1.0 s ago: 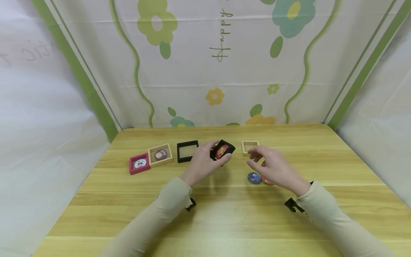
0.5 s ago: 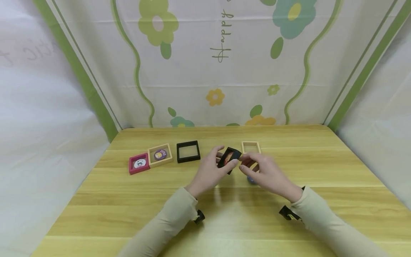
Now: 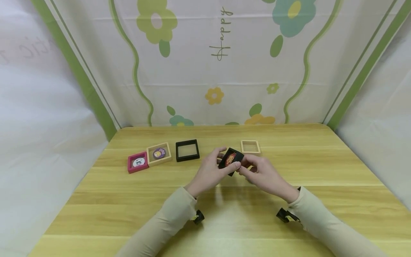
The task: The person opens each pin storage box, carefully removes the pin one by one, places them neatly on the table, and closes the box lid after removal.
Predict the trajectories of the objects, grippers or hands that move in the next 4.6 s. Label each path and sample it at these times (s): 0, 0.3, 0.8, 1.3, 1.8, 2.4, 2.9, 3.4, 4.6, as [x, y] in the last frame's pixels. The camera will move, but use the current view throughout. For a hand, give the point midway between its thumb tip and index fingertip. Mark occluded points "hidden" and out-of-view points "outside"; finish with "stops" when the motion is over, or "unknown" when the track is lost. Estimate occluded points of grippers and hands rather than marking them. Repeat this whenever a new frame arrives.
right hand: [237, 170] [238, 169] [240, 168] [240, 167] [239, 167] [240, 167] [240, 167] [240, 167] [240, 161]

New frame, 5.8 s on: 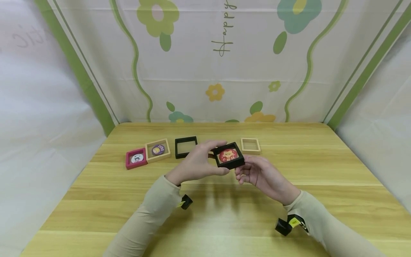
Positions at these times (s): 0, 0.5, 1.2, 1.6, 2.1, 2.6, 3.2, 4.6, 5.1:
left hand: [228, 157] [230, 155] [229, 149] [228, 145] [227, 145] [221, 143] stops
right hand: [239, 162] [240, 161] [240, 161] [238, 162] [237, 166] [236, 169] [235, 169] [236, 174] [236, 173]

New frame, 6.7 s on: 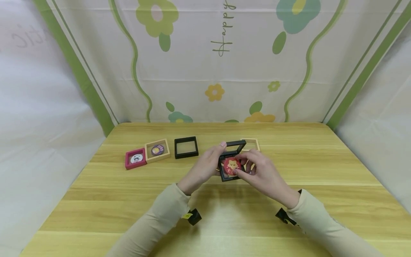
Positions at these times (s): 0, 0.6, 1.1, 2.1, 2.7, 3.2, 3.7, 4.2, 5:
small black hinged pin box: [231, 164] [232, 165] [231, 165] [221, 156] stops
round red pin with yellow star figure: [232, 166] [234, 168] [233, 170] [245, 156] [240, 169] [239, 172] stops
left hand: [228, 147] [228, 147] [227, 148] [217, 141] stops
right hand: [235, 168] [237, 169] [238, 171] [248, 153] [244, 167] [243, 170] stops

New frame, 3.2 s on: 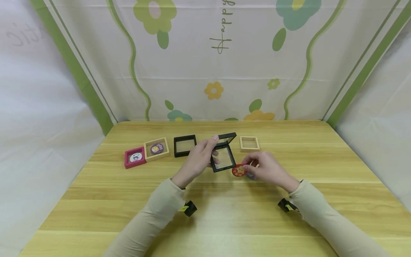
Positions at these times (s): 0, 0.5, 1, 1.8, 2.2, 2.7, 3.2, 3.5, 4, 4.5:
small black hinged pin box: [222, 156] [223, 156] [224, 156] [224, 156] [224, 156] [224, 156] [222, 155] [220, 147] [225, 141] [225, 144]
left hand: [218, 141] [218, 141] [219, 141] [219, 141] [219, 140] [219, 140] [217, 138] [218, 130] [226, 125] [226, 129]
right hand: [243, 169] [242, 170] [239, 168] [240, 168] [240, 166] [244, 159] [252, 150] [256, 147] [257, 147] [255, 151]

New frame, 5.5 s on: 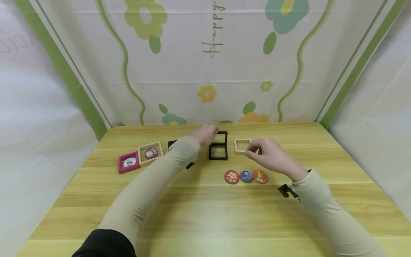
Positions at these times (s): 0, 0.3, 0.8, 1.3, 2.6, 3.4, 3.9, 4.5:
small black hinged pin box: [218, 148] [218, 149] [218, 149] [219, 148] [220, 148] [221, 147] [224, 146] [226, 146]
left hand: [217, 132] [216, 134] [214, 135] [216, 141] [219, 151] [218, 153] [219, 153] [221, 154]

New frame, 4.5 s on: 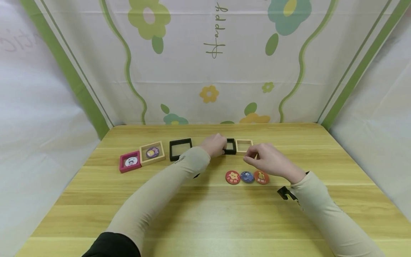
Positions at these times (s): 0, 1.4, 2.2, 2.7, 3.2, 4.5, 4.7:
left hand: [222, 154] [223, 152] [224, 155] [216, 149] [203, 148] [151, 153] [151, 151]

